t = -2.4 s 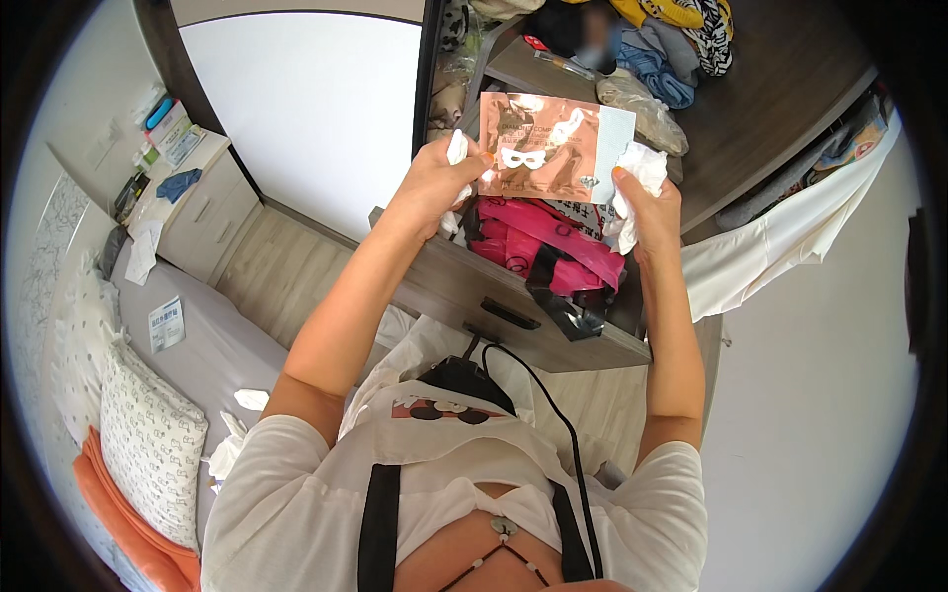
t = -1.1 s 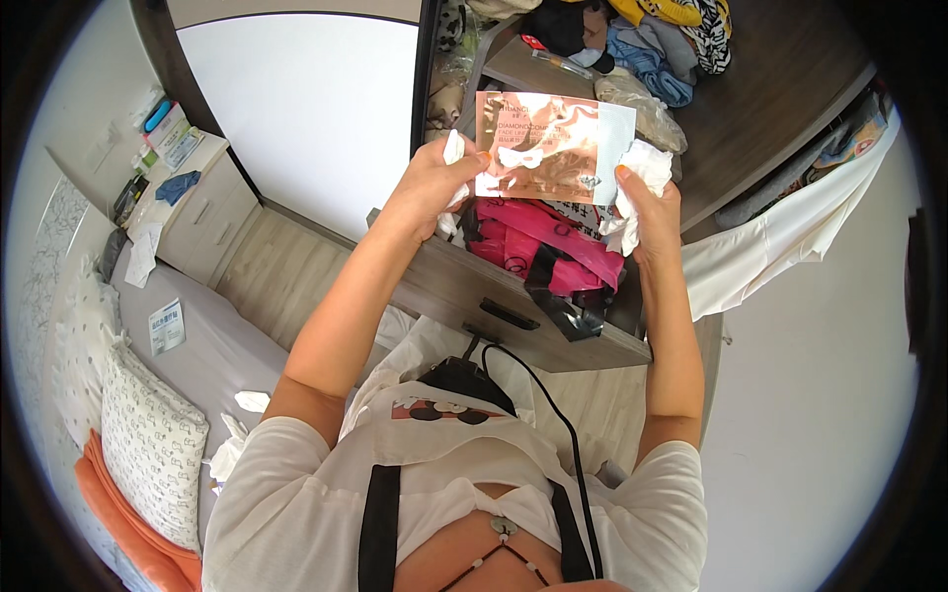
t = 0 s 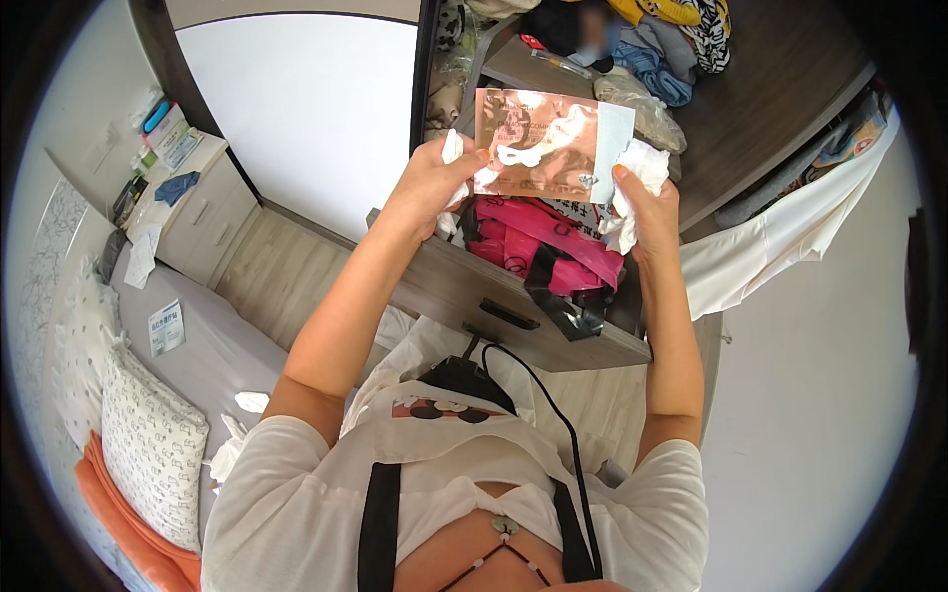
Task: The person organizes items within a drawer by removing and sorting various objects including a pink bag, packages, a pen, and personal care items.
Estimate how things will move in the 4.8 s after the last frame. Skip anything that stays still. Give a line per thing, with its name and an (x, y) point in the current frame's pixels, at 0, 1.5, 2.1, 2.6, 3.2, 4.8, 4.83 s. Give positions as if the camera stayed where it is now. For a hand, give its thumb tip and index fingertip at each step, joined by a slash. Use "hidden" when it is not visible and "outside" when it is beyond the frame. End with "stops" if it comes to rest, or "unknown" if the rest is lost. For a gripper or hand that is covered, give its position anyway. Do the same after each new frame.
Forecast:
copper face mask packet with pale end: (552, 147) (664, 159) (635, 176) (574, 193) stops
pink plastic bag with black handles: (548, 247) (548, 247) (540, 145) (529, 112) (591, 134) (466, 115) (470, 115)
copper foil packet: hidden hidden (469, 166) (475, 156) (534, 202) (557, 173) (557, 173)
small white cloth: (452, 175) (527, 193) hidden hidden (497, 150) (406, 173) (408, 173)
bunch of white cloths: (635, 184) (714, 198) (678, 215) (667, 205) (627, 229) (545, 229) (546, 230)
left hand: (491, 154)/(481, 159) (523, 217)/(555, 166) (488, 122)/(497, 112) (494, 99)/(495, 97) (562, 119)/(553, 128) (422, 127)/(427, 123) (424, 126)/(428, 123)
right hand: (616, 172)/(616, 163) (697, 189)/(703, 183) (667, 202)/(670, 195) (653, 189)/(655, 176) (619, 159)/(613, 149) (547, 258)/(549, 209) (548, 258)/(549, 208)

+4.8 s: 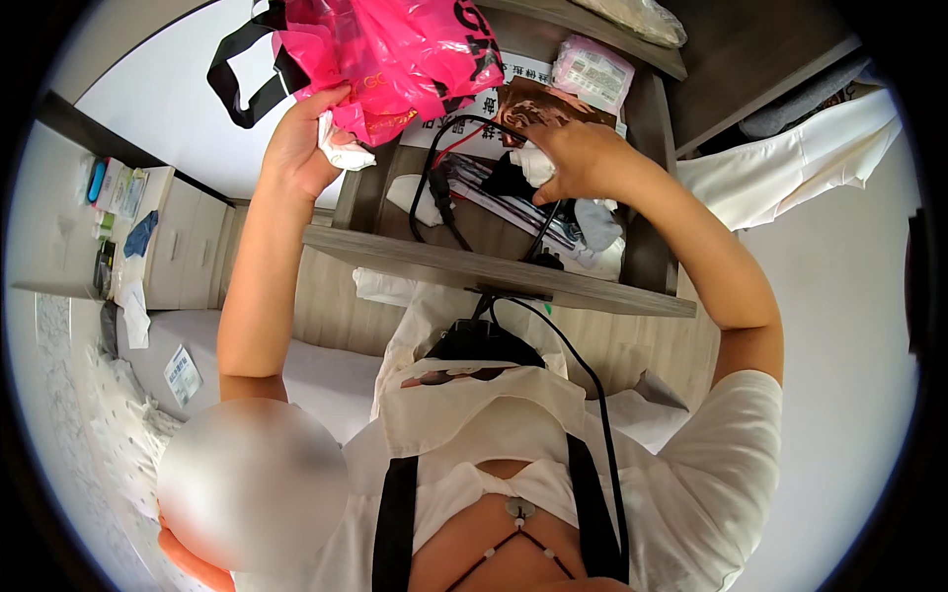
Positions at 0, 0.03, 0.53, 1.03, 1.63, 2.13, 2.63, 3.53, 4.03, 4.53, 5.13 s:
pink plastic bag with black handles: (393, 56) (397, 55) (403, 59) (393, 48) (377, 50) (369, 44) (373, 53) (378, 55) (369, 53) (366, 43) (382, 26)
bunch of white cloths: (533, 163) (534, 164) (590, 94) (602, 78) (547, 52) (599, 183) (606, 69) (531, 205) (542, 153) (484, 237) (548, 135)
black sock: (508, 178) (508, 176) (553, 97) (561, 100) (508, 71) (503, 62) stops
gray sock: (595, 225) (595, 225) (595, 225) (595, 225) (595, 225) (605, 223) (549, 75) hidden hidden hidden hidden
black power cable: (440, 189) (440, 189) (440, 189) (440, 189) (440, 189) (440, 189) (440, 189) (440, 189) (450, 124) (432, 206) (487, 101)
left hand: (345, 87)/(350, 80) (346, 87)/(351, 80) (352, 88)/(354, 80) (348, 90)/(351, 84) (336, 91)/(341, 83) (320, 96)/(333, 80) (335, 89)/(334, 84) (347, 88)/(347, 83) (330, 93)/(335, 84) (323, 102)/(336, 86) (337, 78)/(343, 67)
right hand: (542, 198)/(533, 137) (543, 197)/(533, 136) (588, 113)/(582, 77) (604, 100)/(608, 78) (550, 79)/(555, 46) (611, 201)/(603, 160) (575, 69)/(579, 59) (549, 228)/(535, 180) (540, 184)/(528, 161) (509, 244)/(483, 222) (572, 138)/(548, 126)

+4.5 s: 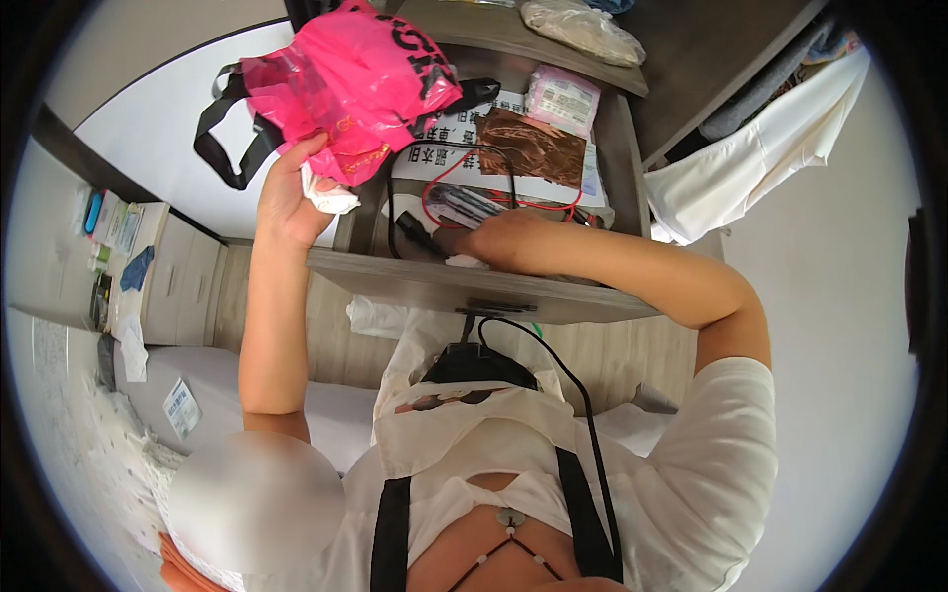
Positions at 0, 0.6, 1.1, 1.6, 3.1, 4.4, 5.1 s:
pink plastic bag with black handles: (353, 86) (365, 72) (387, 74) (399, 77) stops
small white cloth: (327, 192) (327, 174) (346, 172) (355, 172) stops
bunch of white cloths: (468, 262) (521, 162) (525, 164) (611, 105) (582, 107) (531, 108) (581, 122)
black power cable: (418, 234) (464, 132) (486, 171) stops
pink tissue pack: (563, 99) (563, 99) (563, 99) (548, 84) (493, 235) stops
small pale blue sachets: hidden hidden hidden hidden (551, 106) hidden (568, 146)
left hand: (315, 141)/(326, 126) (327, 119)/(332, 108) (347, 113)/(352, 105) stops
right hand: (492, 267)/(467, 248) (544, 163)/(520, 154) (544, 155)/(532, 152) (554, 106)/(531, 92) (590, 125)/(577, 102) (542, 123)/(527, 107) (592, 145)/(578, 122)

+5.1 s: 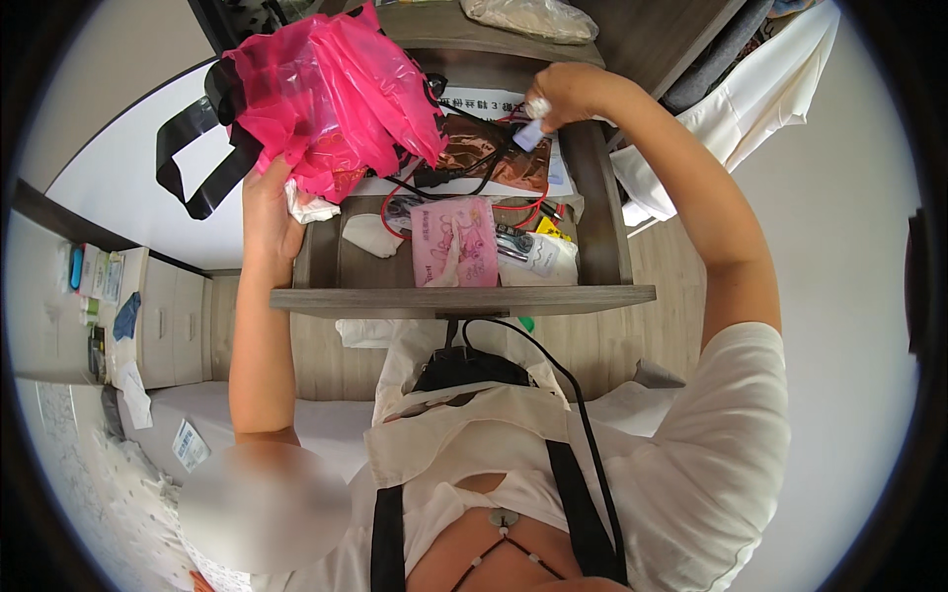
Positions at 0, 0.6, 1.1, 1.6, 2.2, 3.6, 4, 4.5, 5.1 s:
copper face mask packet with pale end: (511, 160) (511, 160) (495, 158) (478, 147) (478, 148) (528, 105) (487, 78) (532, 150) (532, 150)
pink plastic bag with black handles: (338, 98) (340, 99) (344, 99) (346, 99) (345, 98) (339, 98) (308, 99) stops
bunch of white cloths: (539, 108) (608, 104) (604, 102) (614, 109) (615, 115) (628, 96) (611, 108) (691, 169) (635, 198)
small pale blue sachets: (529, 135) (528, 150) (524, 149) (505, 151) (498, 119) (596, 37) (624, 35) (599, 165) (617, 166)
left hand: (295, 142)/(299, 125) (294, 146)/(299, 128) (295, 148)/(302, 131) (297, 146)/(303, 128) (296, 146)/(302, 129) (297, 145)/(300, 129) (283, 145)/(281, 144) stops
right hand: (554, 131)/(537, 109) (548, 155)/(543, 129) (560, 157)/(538, 136) (535, 157)/(513, 132) (529, 131)/(512, 109) (583, 41)/(579, 44) (583, 42)/(581, 40) (603, 167)/(597, 144) (621, 168)/(620, 151)

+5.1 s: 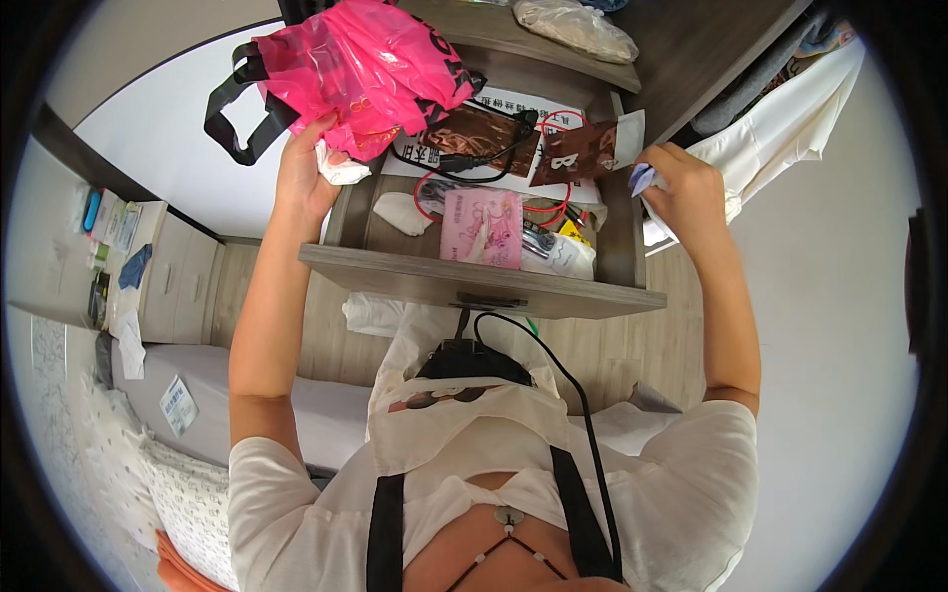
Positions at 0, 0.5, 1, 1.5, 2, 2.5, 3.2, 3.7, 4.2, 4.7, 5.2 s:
copper face mask packet with pale end: (588, 149) (563, 160) (523, 149) (479, 139) stops
pink plastic bag with black handles: (367, 74) (368, 77) (370, 88) (366, 92) (376, 88) (368, 64) (398, 88) (408, 89) (403, 95) (400, 86) (400, 85)
bunch of white cloths: (656, 210) (698, 193) (670, 160) (644, 160) (609, 177) (592, 216) (627, 160) (662, 172) (653, 188) (693, 166) (656, 171)
pink tissue pack: (481, 228) (481, 228) (481, 228) (481, 228) (481, 232) (483, 223) (529, 96) (483, 98) stops
long clear tool package: (533, 240) (533, 240) (533, 240) (533, 240) (533, 240) (533, 240) (533, 240) (533, 240) (487, 226) (514, 166) (480, 160)
small pale blue sachets: (643, 179) (606, 177) (566, 156) (541, 179) (492, 192) (510, 177) (593, 84) (558, 207) (557, 257) (588, 124) (625, 87)
folded white tissue: (563, 260) (563, 260) (563, 260) (563, 260) (563, 260) (563, 260) (563, 260) (563, 260) (553, 272) (575, 171) (558, 117)
red test leads with yellow tag: (563, 209) (563, 209) (563, 209) (563, 209) (563, 209) (563, 209) (563, 209) (563, 209) (563, 209) (561, 123) (544, 135)
right hand: (646, 181)/(648, 165) (614, 180)/(610, 160) (584, 159)/(576, 140) (564, 176)/(553, 165) (504, 214)/(499, 187) (518, 203)/(518, 186) (576, 108)/(581, 102) (585, 219)/(575, 200) (586, 251)/(568, 232) (597, 125)/(591, 109) (608, 101)/(610, 99)

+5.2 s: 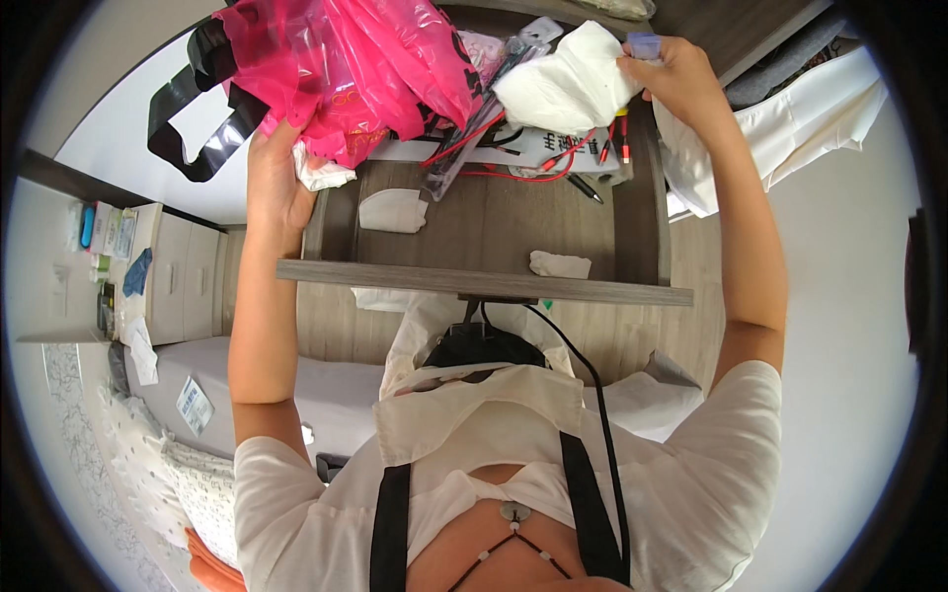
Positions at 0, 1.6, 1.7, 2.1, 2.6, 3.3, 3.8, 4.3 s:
pink plastic bag with black handles: (353, 71) (341, 65) (355, 59) (214, 206) (277, 501) (338, 543) (306, 558) hidden
small white cloth: (321, 172) (326, 174) (330, 169) (272, 238) (330, 500) (375, 550) hidden hidden
bunch of white cloths: (678, 142) (629, 147) (627, 149) (533, 220) (323, 449) (389, 517) hidden hidden
small pale blue sachets: (643, 47) (616, 49) (616, 41) (461, 98) (276, 421) (333, 506) hidden hidden
folded white tissue: (566, 83) (555, 151) stops
left hand: (304, 107)/(308, 88) (321, 102)/(329, 88) (328, 99)/(337, 86) (252, 163)/(258, 157) (293, 482)/(293, 478) (338, 532)/(333, 535) (310, 388)/(307, 373) (372, 167)/(391, 145)
right hand: (623, 63)/(625, 60) (607, 18)/(585, 39) (611, 13)/(588, 33) (473, 6)/(438, 51) (259, 406)/(268, 413) (289, 452)/(289, 448) (416, 368)/(396, 367) (603, 224)/(584, 203)

